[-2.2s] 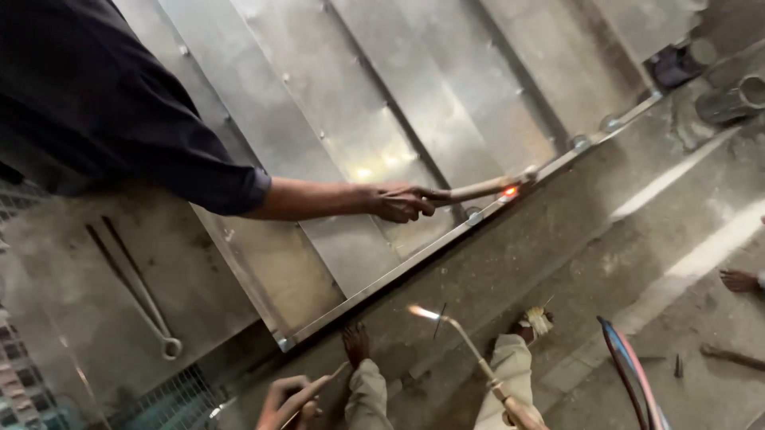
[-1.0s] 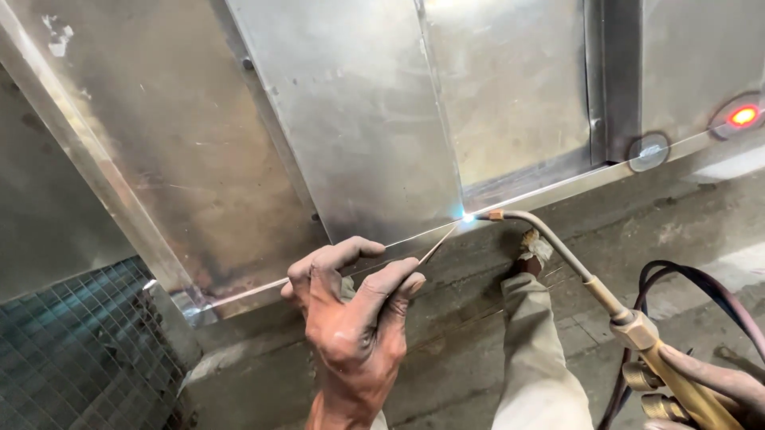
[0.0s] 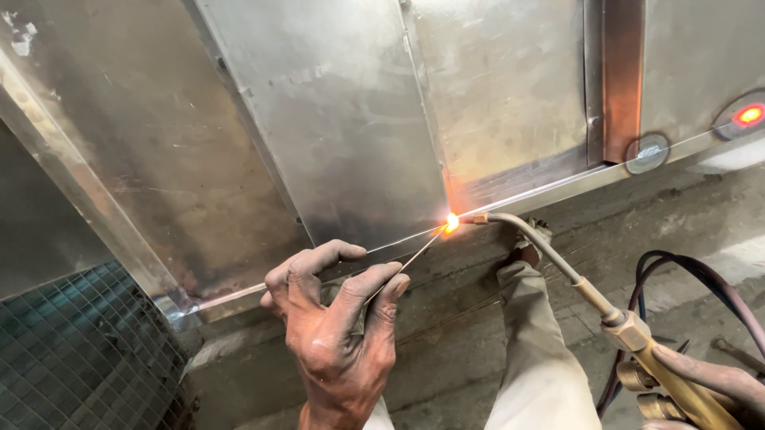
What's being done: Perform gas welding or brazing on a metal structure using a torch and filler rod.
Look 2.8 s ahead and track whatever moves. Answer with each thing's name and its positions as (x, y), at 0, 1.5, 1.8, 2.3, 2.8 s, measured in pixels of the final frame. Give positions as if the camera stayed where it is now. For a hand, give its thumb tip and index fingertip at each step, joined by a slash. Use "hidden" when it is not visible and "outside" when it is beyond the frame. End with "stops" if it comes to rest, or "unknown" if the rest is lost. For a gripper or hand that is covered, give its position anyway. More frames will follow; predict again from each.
right hand: (665, 405)/(656, 350) (659, 411)/(655, 346) (662, 407)/(661, 344) (657, 404)/(657, 337) (652, 402)/(658, 333)

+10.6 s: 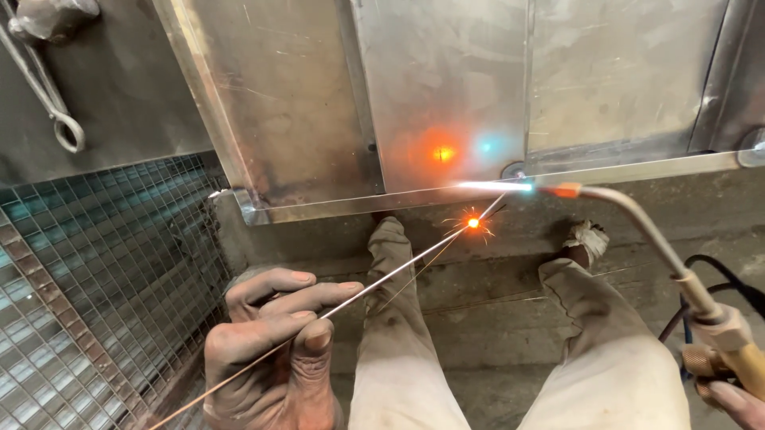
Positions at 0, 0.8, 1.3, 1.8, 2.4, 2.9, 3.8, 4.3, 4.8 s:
brass gas welding torch: (714, 320) (703, 300) (739, 294) (704, 312) (660, 326) stops
long filler rod: (323, 318) (365, 311) (371, 309) (378, 304) (392, 300) (399, 306) stops
left hand: (327, 322)/(294, 313) (354, 326)/(336, 311) (358, 321)/(340, 311) (356, 320)/(336, 306) (377, 316)/(358, 302) (383, 329)/(365, 313) (386, 324)/(371, 310) stops
right hand: (701, 384)/(711, 356) (696, 388)/(710, 357) (726, 363)/(739, 335) (679, 380)/(694, 353) (645, 383)/(672, 364) (649, 383)/(672, 364) (653, 384)/(675, 364) (653, 385)/(674, 360) (656, 385)/(670, 359)

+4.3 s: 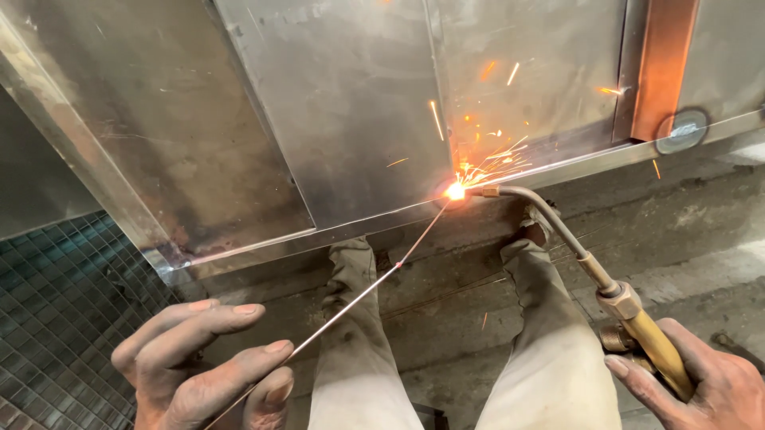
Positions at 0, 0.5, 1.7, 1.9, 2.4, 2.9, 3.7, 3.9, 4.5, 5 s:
long filler rod: (313, 337) (312, 336) (313, 332) (313, 332) (297, 331) (295, 326) stops
left hand: (301, 364)/(280, 348) (296, 364)/(278, 346) (301, 356)/(287, 340) (300, 352)/(287, 336) (291, 348)/(278, 330) (289, 340)/(278, 317) (292, 340)/(284, 322) (300, 338)/(284, 319) (295, 339)/(281, 317) (299, 335)/(287, 316)

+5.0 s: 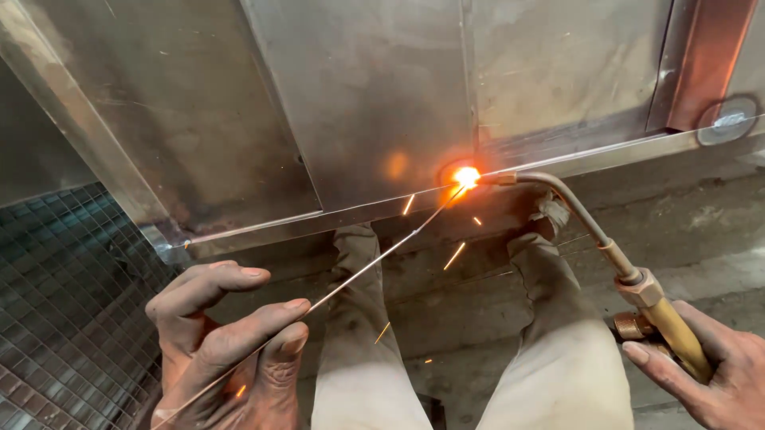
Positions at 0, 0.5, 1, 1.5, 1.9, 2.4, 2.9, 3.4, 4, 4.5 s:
left hand: (307, 323)/(294, 301) (303, 320)/(291, 300) (309, 317)/(298, 299) (316, 308)/(302, 294) (321, 313)/(306, 297) (317, 308)/(303, 291) (335, 303)/(319, 285) (332, 302)/(320, 283) (330, 300)/(318, 284) (331, 299)/(315, 278)

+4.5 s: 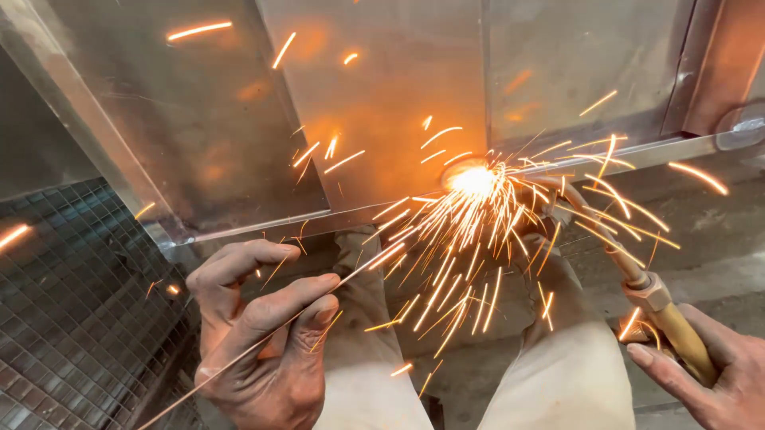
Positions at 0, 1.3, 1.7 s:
left hand: (341, 300)/(325, 279) (353, 293)/(337, 273) (357, 293)/(340, 272)

